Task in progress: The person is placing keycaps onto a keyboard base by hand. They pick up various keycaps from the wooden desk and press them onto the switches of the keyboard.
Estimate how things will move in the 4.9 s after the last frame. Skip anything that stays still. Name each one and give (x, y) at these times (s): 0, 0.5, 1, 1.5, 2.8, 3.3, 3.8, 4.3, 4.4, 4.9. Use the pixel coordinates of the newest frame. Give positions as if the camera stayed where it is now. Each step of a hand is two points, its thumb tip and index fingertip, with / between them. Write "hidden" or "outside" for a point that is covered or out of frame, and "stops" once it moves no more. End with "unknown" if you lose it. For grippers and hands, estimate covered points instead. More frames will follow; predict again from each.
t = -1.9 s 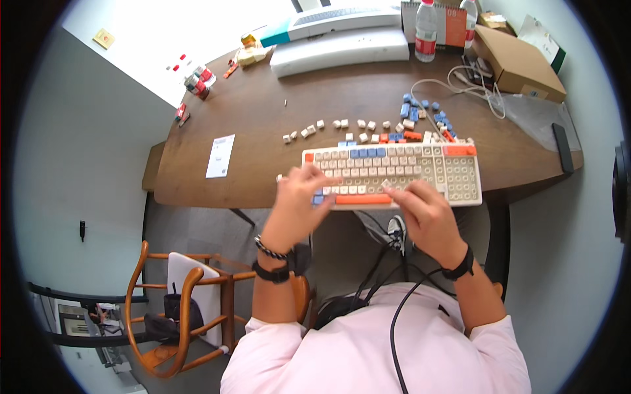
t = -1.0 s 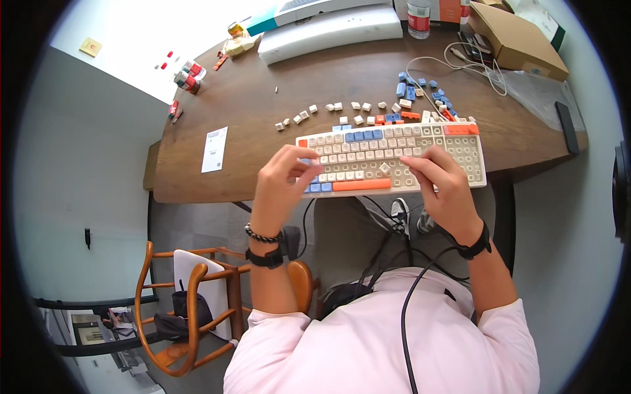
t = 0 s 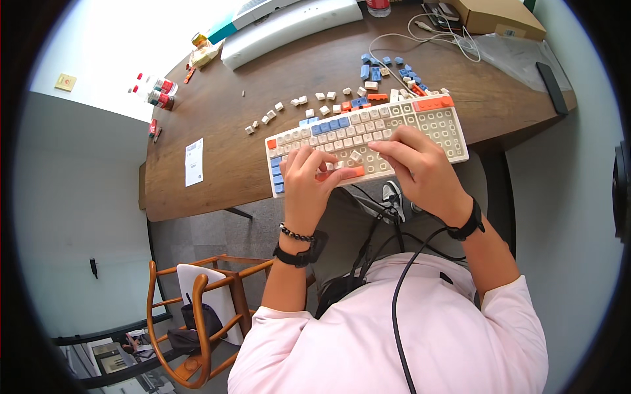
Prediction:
left hand: (347, 170)/(331, 161) (337, 165)/(330, 156) (338, 167)/(336, 165) (340, 175)/(338, 174) (352, 161)/(360, 153) (350, 165)/(346, 159) (350, 164)/(346, 159) (342, 166)/(343, 161) (342, 167)/(342, 162) (345, 170)/(344, 167)

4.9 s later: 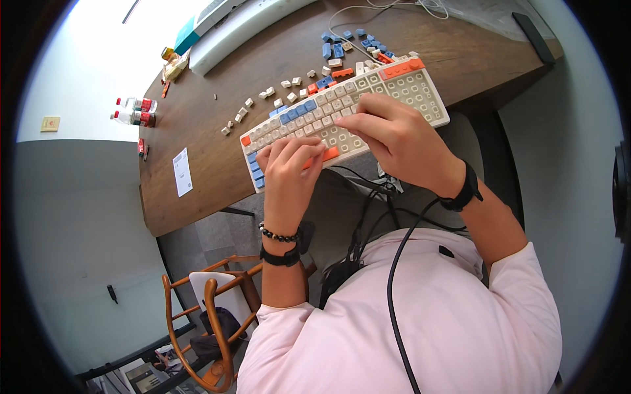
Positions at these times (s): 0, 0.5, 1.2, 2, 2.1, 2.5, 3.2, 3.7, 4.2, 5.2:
cream keycap: (225, 130) (225, 130) (225, 130) (225, 130) (225, 130) (226, 151) (214, 171) (241, 170) (244, 169) (266, 158)
left hand: (322, 154)/(319, 150) (328, 150)/(325, 146) (245, 141)/(246, 128) (229, 140)/(226, 130) (231, 144)/(229, 133) (241, 148)/(240, 140) (251, 156)/(248, 145) (263, 164)/(265, 152) (268, 166)/(268, 157) (269, 185)/(264, 168)
right hand: (364, 134)/(345, 123) (363, 139)/(341, 127) (366, 133)/(347, 122) (369, 129)/(346, 120) (370, 129)/(347, 120) (368, 131)/(346, 122) (365, 134)/(344, 126) (365, 133)/(345, 124) (365, 135)/(346, 126) (356, 141)/(332, 132)

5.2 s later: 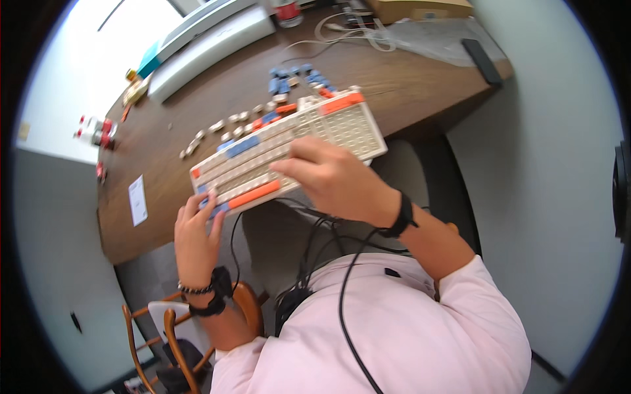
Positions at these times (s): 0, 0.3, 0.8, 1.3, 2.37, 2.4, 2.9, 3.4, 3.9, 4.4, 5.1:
left hand: (220, 215)/(215, 199) (220, 212)/(216, 196) (214, 193)/(211, 186) (209, 191)/(209, 185) (214, 196)/(212, 189) (214, 196)/(212, 189) (214, 195)/(211, 189) (213, 196)/(211, 189) (214, 198)/(212, 192) (218, 198)/(216, 194) (216, 203)/(217, 194)
right hand: (298, 174)/(276, 166) (304, 175)/(283, 165) stops

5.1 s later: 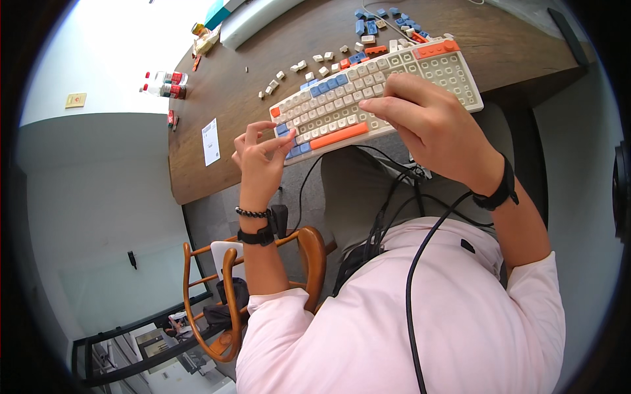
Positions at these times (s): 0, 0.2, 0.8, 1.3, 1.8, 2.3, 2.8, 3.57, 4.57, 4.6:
cream keycap: (261, 95) (261, 95) (261, 96) (256, 112) (278, 122) (293, 122) (299, 124) (302, 129) (293, 131) (293, 132)
left hand: (292, 146)/(293, 137) (290, 146)/(291, 137) (262, 98)/(252, 87) (262, 114)/(255, 103) (285, 126)/(281, 112) (296, 129)/(292, 108) (294, 129)/(297, 115) (298, 132)/(298, 124) (285, 131)/(288, 115) (286, 132)/(289, 116)

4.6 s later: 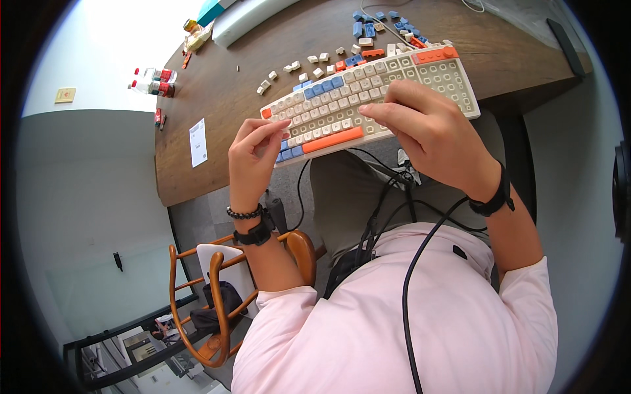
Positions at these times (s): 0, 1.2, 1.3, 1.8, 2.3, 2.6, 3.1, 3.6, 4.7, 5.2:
cream keycap: (260, 91) (260, 91) (260, 91) (260, 91) (260, 91) (260, 91) (260, 91) (260, 91) (279, 107) (302, 127)
left hand: (279, 133)/(283, 117) (294, 137)/(291, 123) (293, 138)/(292, 124) (288, 136)/(288, 122) (291, 138)/(289, 130) (293, 138)/(290, 137) (294, 134)/(287, 143) (272, 122)/(275, 118) (275, 115)/(273, 101) (299, 134)/(298, 127)

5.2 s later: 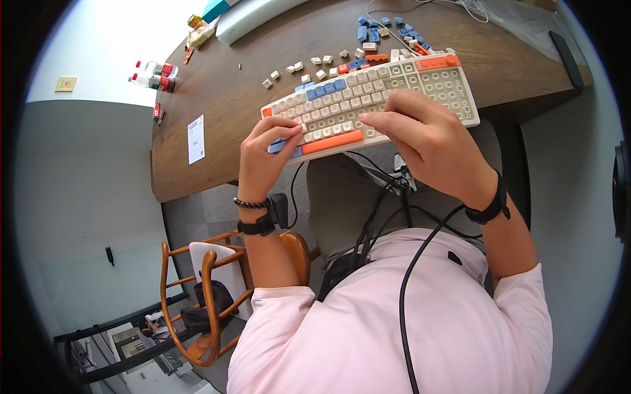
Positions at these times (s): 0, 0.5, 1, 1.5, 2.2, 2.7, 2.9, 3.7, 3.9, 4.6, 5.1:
cream keycap: (267, 84) (267, 84) (267, 84) (267, 84) (267, 84) (267, 86) (269, 95) (312, 125) stops
left hand: (298, 135)/(298, 129) (301, 135)/(299, 129) (302, 137)/(299, 132) (303, 143)/(302, 134) (263, 93)/(263, 86) (267, 90)/(263, 80) (267, 103)/(264, 94) (309, 138)/(311, 128) (311, 144)/(312, 132) (309, 130)/(304, 126) (306, 133)/(304, 128)

